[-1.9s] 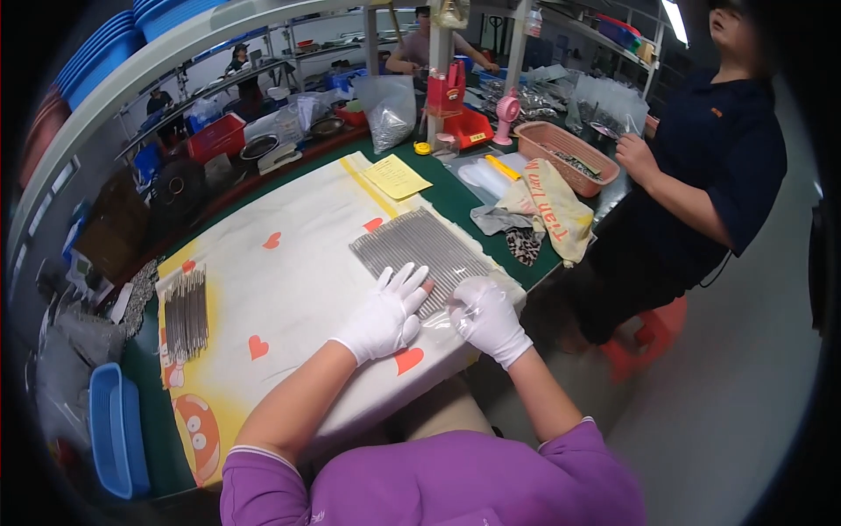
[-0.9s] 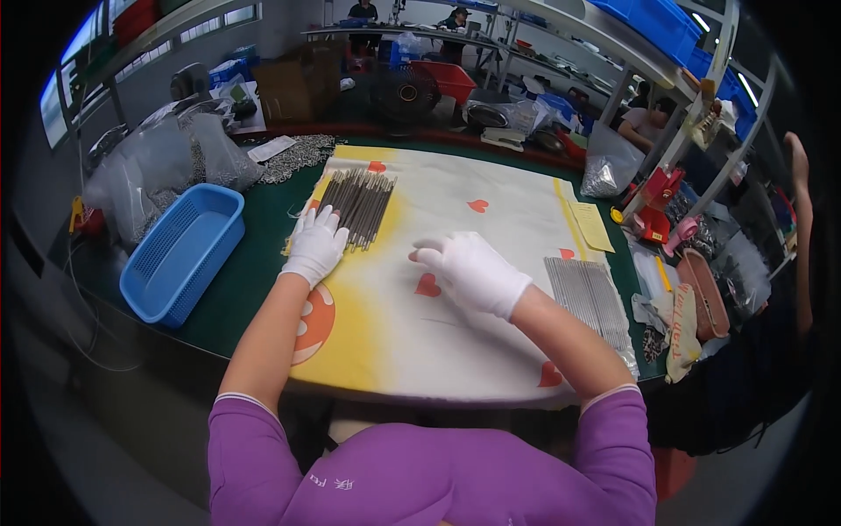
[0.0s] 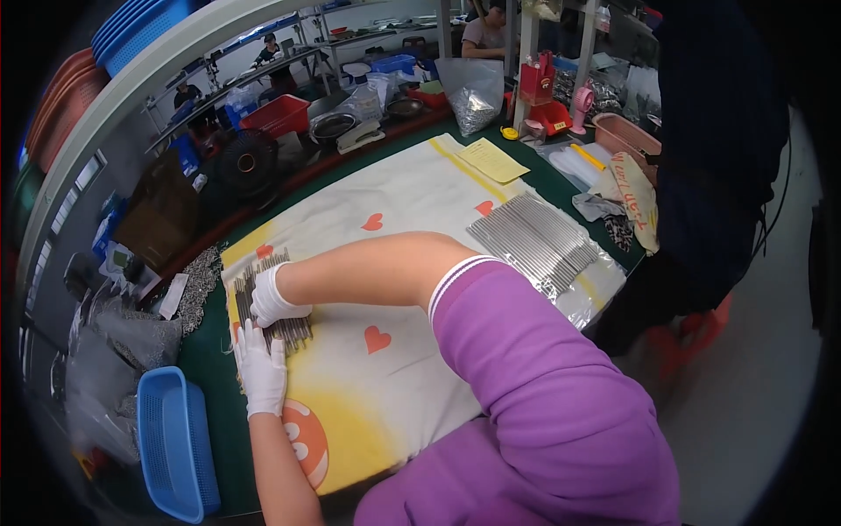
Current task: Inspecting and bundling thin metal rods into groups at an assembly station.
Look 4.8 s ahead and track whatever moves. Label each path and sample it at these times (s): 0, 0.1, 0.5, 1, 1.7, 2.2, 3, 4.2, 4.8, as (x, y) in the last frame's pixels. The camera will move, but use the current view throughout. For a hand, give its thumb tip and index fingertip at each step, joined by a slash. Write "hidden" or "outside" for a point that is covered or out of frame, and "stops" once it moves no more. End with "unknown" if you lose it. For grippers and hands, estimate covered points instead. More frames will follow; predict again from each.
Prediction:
bundle of thin metal rods: (282, 305) (288, 303) (313, 287) (331, 275) (407, 255) (402, 264) (390, 281) (380, 290) (401, 330)
left hand: (278, 342)/(255, 323) (277, 341)/(256, 322) (279, 343)/(257, 326) (280, 333)/(259, 317) (267, 336)/(253, 320) (417, 263)/(373, 199) (417, 259)/(411, 249) (404, 277)/(394, 271) (435, 414)/(452, 347)
right hand: (299, 308)/(272, 318) (303, 304)/(277, 316) (325, 303)/(310, 311) (331, 298)/(320, 294) (368, 240)/(375, 235) (376, 295)/(373, 285) (385, 347)/(388, 338) (384, 352)/(360, 330) (389, 312)/(390, 304)

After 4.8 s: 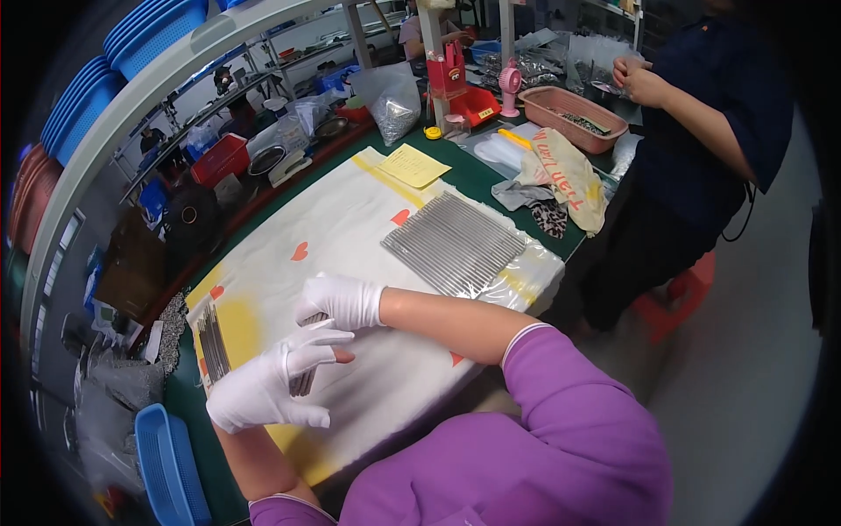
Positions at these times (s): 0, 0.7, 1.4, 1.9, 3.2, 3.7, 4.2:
cream cloth with orange lettering: (565, 178) (565, 178) (565, 178) (588, 187) (566, 183) (555, 181) (571, 195)
left hand: (335, 427)/(345, 366) (328, 388)/(305, 348) (338, 388)/(310, 353) stops
right hand: (314, 334)/(315, 327) (309, 339)/(312, 339) (324, 351)/(303, 338) (566, 166)/(570, 159) (524, 192)/(529, 188) (513, 183)/(513, 183) (503, 183)/(501, 171)

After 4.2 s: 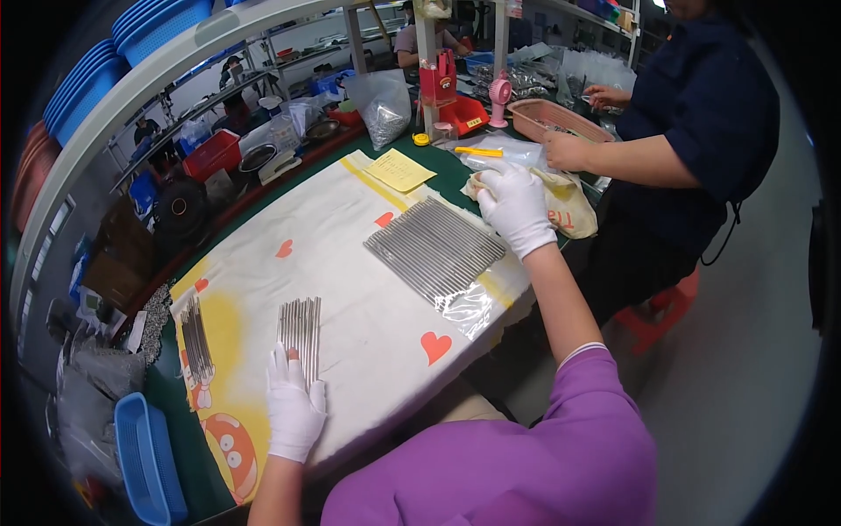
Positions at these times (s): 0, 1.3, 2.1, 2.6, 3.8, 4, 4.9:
bundle of thin metal rods: (300, 346) (296, 363) (298, 361) (310, 354) (310, 353) (315, 351) (306, 350)
cream cloth with orange lettering: (549, 201) (527, 200) stops
left hand: (317, 386)/(289, 353) (228, 354)/(223, 339) (269, 368)/(260, 368) (292, 376)/(278, 370) (361, 412)/(326, 358) (389, 412)/(383, 362) (391, 425)/(387, 370)
right hand: (482, 188)/(481, 176) (249, 376)/(234, 350) (339, 335)/(326, 339) (318, 328)/(322, 326) (321, 335)/(299, 330) (265, 236)/(256, 274) (255, 251)/(255, 302)

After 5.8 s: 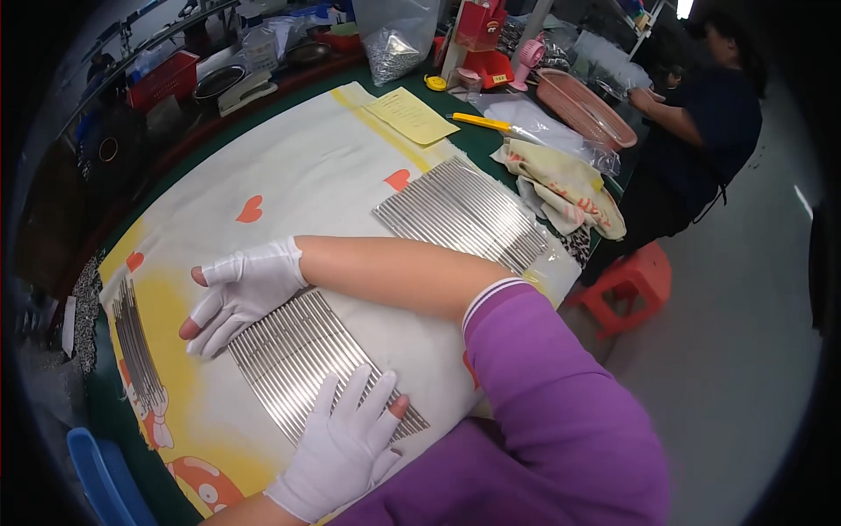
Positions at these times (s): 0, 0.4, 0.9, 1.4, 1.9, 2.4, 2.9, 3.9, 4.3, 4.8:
bundle of thin metal rods: (322, 375) (327, 379) (322, 384) (319, 380) (328, 393) (325, 394) (298, 410) (310, 403) (327, 393) (343, 384)
left hand: (398, 457)/(401, 403) (414, 454)/(413, 395) (427, 435)/(418, 375) (425, 430)/(410, 365) (322, 409)/(321, 356) (190, 387)/(171, 361) (172, 375)/(155, 347) (164, 378)/(151, 353) (158, 382)/(143, 356) (153, 381)/(141, 357)
right hand: (190, 271)/(194, 334) (187, 274)/(198, 333) (235, 263)/(224, 312) (234, 264)/(226, 309) (265, 309)/(249, 311) (330, 393)/(278, 383) (284, 437)/(235, 419) (306, 432)/(247, 416) (347, 409)/(279, 399) (393, 371)/(324, 366)

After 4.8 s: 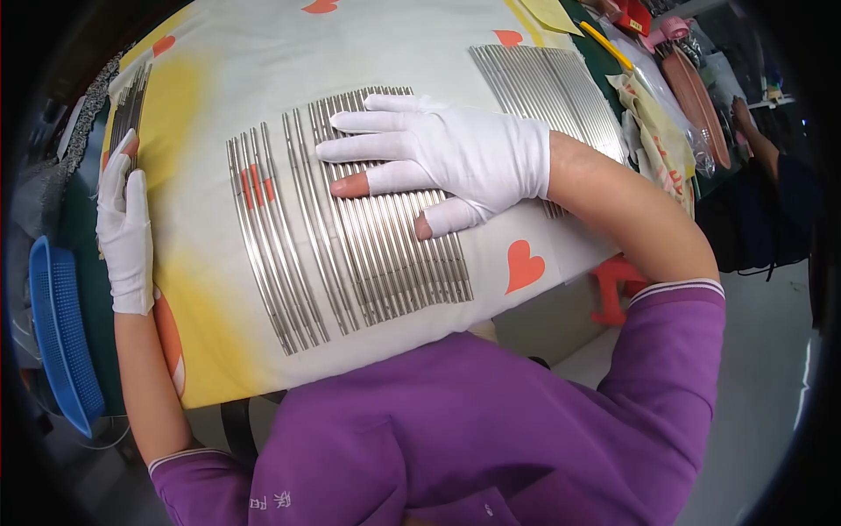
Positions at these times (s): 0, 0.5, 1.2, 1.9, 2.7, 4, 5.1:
bundle of thin metal rods: (355, 217) (333, 224) (288, 234) (269, 247) (331, 226) (351, 225) (352, 224)
left hand: (133, 173)/(131, 145) (141, 167)/(138, 138) (161, 159)/(159, 131) (161, 159)/(161, 130) (175, 171)/(168, 145) (160, 168)/(158, 144) (159, 169)/(158, 141)
right hand: (422, 226)/(342, 185) (370, 252)/(294, 196) (284, 268)/(220, 230) (251, 285)/(192, 244) (369, 256)/(295, 207) (348, 248)/(306, 194) (357, 248)/(311, 197)

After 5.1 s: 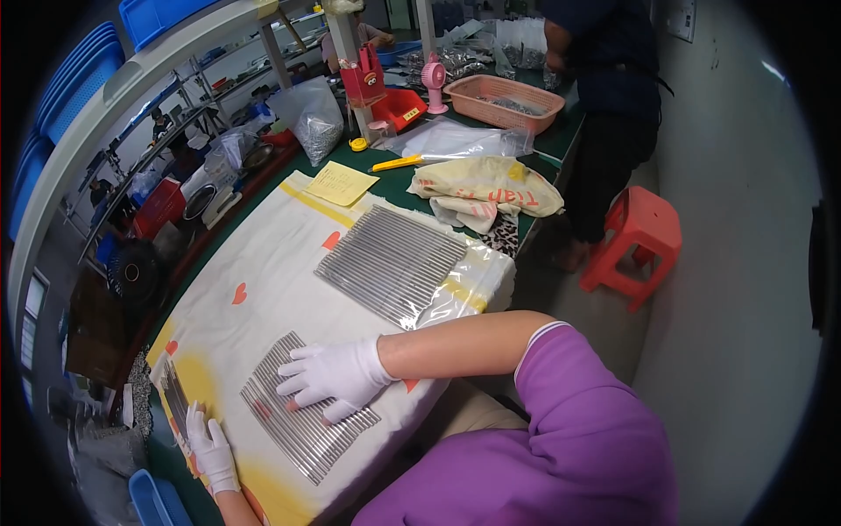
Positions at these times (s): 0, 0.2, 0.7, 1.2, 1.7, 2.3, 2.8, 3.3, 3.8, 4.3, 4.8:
bundle of thin metal rods: (307, 408) (307, 409) (303, 415) (287, 429) (304, 411) stops
right hand: (330, 420)/(291, 405) (330, 424)/(292, 407) (316, 452)/(272, 439) (284, 479)/(250, 468) (286, 322)/(243, 285) (526, 21)/(529, 24) outside outside outside outside (438, 498)/(407, 489)

